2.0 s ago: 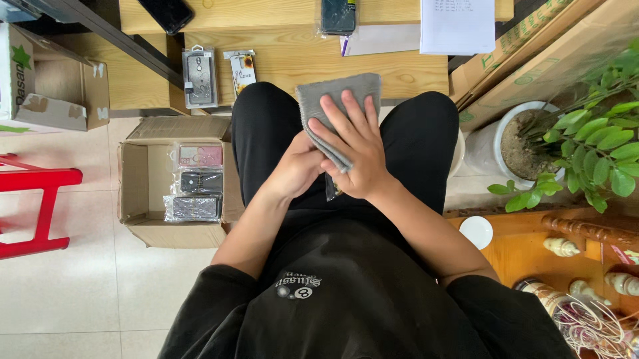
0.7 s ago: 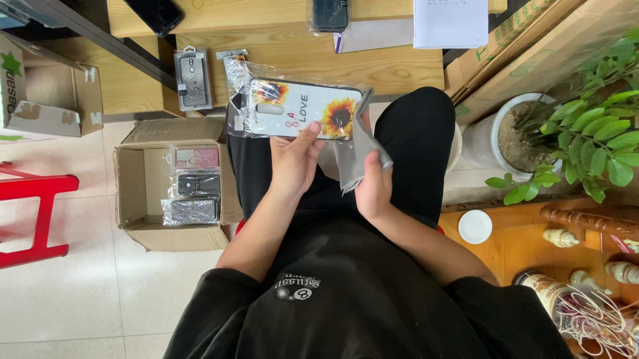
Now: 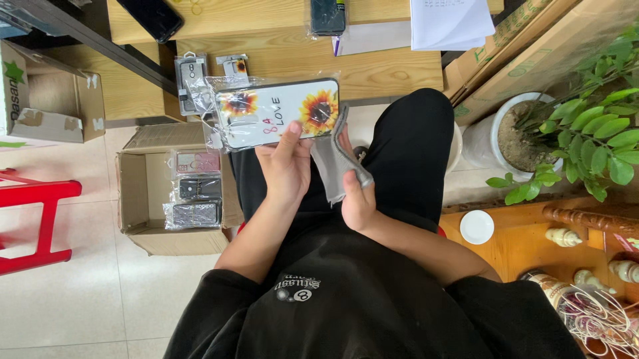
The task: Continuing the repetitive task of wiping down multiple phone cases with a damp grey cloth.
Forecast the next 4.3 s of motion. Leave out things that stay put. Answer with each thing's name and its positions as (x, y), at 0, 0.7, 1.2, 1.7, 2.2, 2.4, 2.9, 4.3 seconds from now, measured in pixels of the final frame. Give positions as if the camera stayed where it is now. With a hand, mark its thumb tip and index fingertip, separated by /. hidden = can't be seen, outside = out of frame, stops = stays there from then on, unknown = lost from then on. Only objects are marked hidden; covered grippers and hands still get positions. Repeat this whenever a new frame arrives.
sunflower phone case in clear plastic sleeve: (275, 113) (297, 128) (328, 159) (333, 178) (331, 175) (330, 173) (328, 169) (331, 198)
grey cloth: (337, 160) (382, 132) (354, 133) (353, 132) (333, 145) (341, 145) (352, 158) (350, 153)
left hand: (300, 127)/(283, 109) (320, 151)/(310, 133) (337, 178)/(343, 160) (338, 187)/(333, 125) (331, 168)/(343, 159) (331, 170)/(344, 162) (338, 176)/(349, 159) (338, 189)/(343, 149)
right hand: (350, 171)/(340, 140) (407, 146)/(390, 121) (361, 149)/(346, 112) (357, 195)/(334, 145) (333, 204)/(309, 168) (337, 205)/(314, 165) (367, 169)/(347, 137) (361, 185)/(342, 153)

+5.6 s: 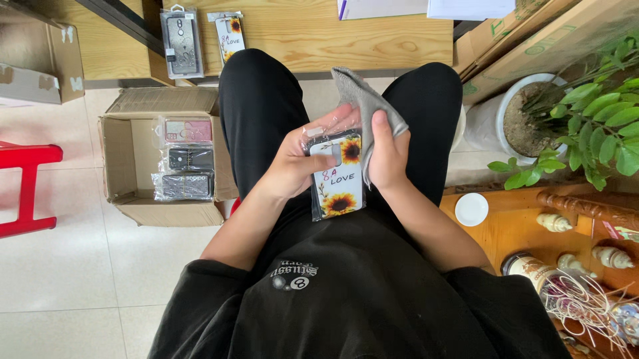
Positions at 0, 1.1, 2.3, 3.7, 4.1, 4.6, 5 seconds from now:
sunflower phone case in clear plastic sleeve: (335, 174) (317, 136) (301, 123) (323, 181) (322, 148) (315, 92) (290, 79)
grey cloth: (369, 115) (367, 122) (343, 138) (331, 114) (356, 112) (394, 105) (356, 138)
left hand: (341, 168)/(346, 112) (296, 108)/(306, 72) (266, 86)/(293, 58) (341, 148)/(353, 138) (325, 144)/(334, 122) (318, 105)/(309, 80) (308, 98)/(303, 77)
right hand: (377, 115)/(359, 115) (361, 178)/(350, 128) (359, 188)/(345, 139) (342, 163)/(322, 116) (373, 122)/(356, 98) (417, 114)/(384, 95) (375, 131)/(350, 122)

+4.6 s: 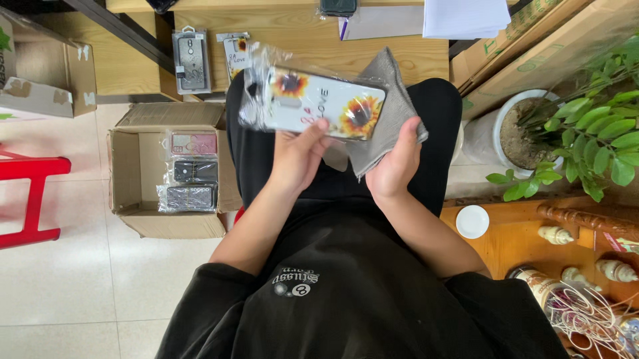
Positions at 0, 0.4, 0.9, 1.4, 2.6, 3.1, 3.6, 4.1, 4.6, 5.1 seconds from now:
sunflower phone case in clear plastic sleeve: (318, 104) (294, 92) (296, 95) (287, 103) (343, 135) (304, 92) (335, 136) (320, 95) (348, 181) (308, 107)
grey cloth: (391, 115) (356, 146) (352, 147) (359, 143) (380, 111) (333, 140) (360, 108) (320, 155) (350, 109) (355, 138)
left hand: (320, 115)/(312, 93) (311, 109)/(306, 90) (306, 109)/(300, 94) (290, 101)/(292, 78) (342, 138)/(307, 90) (300, 101)/(308, 78) (323, 133)/(343, 124) (289, 124)/(332, 112) (342, 157)/(364, 134) (288, 114)/(314, 97)
right hand: (414, 123)/(382, 105) (374, 139)/(351, 131) (370, 137)/(345, 140) (379, 140)/(359, 142) (392, 127)/(381, 90) (326, 197)/(316, 153) (367, 147)/(358, 102) (312, 214)/(295, 168) (350, 141)/(350, 89) (363, 176)/(352, 122)

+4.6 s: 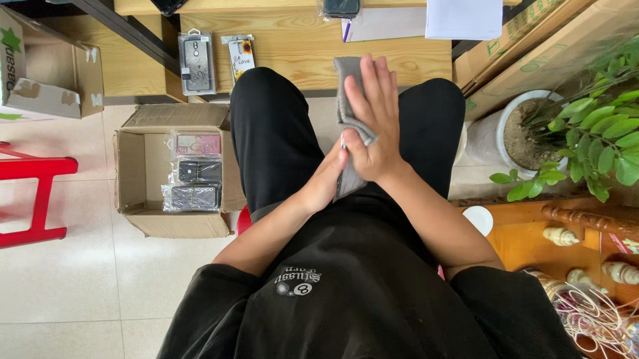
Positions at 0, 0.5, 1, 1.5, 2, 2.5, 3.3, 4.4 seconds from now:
sunflower phone case in clear plastic sleeve: (348, 177) (310, 105) (346, 82) (348, 139) (315, 98) (335, 128) (298, 80) (296, 84)
grey cloth: (350, 105) (355, 134) (345, 124) (380, 87) (345, 137) (377, 107) (320, 170) (322, 162)
left hand: (343, 154)/(365, 132) (290, 111)/(316, 95) (325, 138)/(346, 123) (332, 151)/(347, 127) (297, 115)/(299, 82) (311, 134)/(323, 107) (289, 95)/(283, 60) (288, 102)/(278, 63)
right hand: (351, 137)/(351, 85) (363, 171)/(353, 119) (323, 163)/(328, 111) (395, 98)/(381, 69) (343, 165)/(340, 123) (387, 111)/(378, 75) (327, 203)/(310, 162) (334, 198)/(313, 151)

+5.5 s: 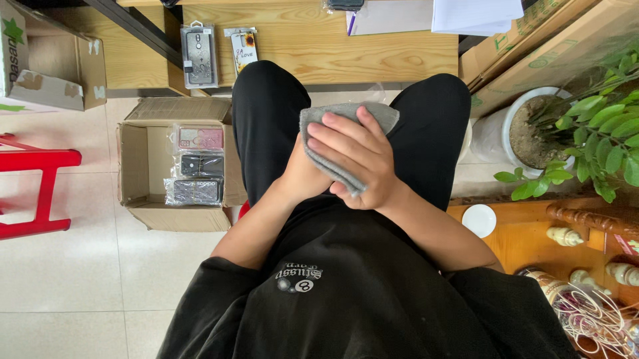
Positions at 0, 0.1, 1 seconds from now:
grey cloth: (344, 135) (355, 131) (378, 130)
left hand: (341, 152)/(348, 142) (340, 151)/(350, 145) (333, 161)/(352, 118)
right hand: (331, 201)/(310, 146) (347, 188)/(326, 135) (394, 135)/(381, 108)

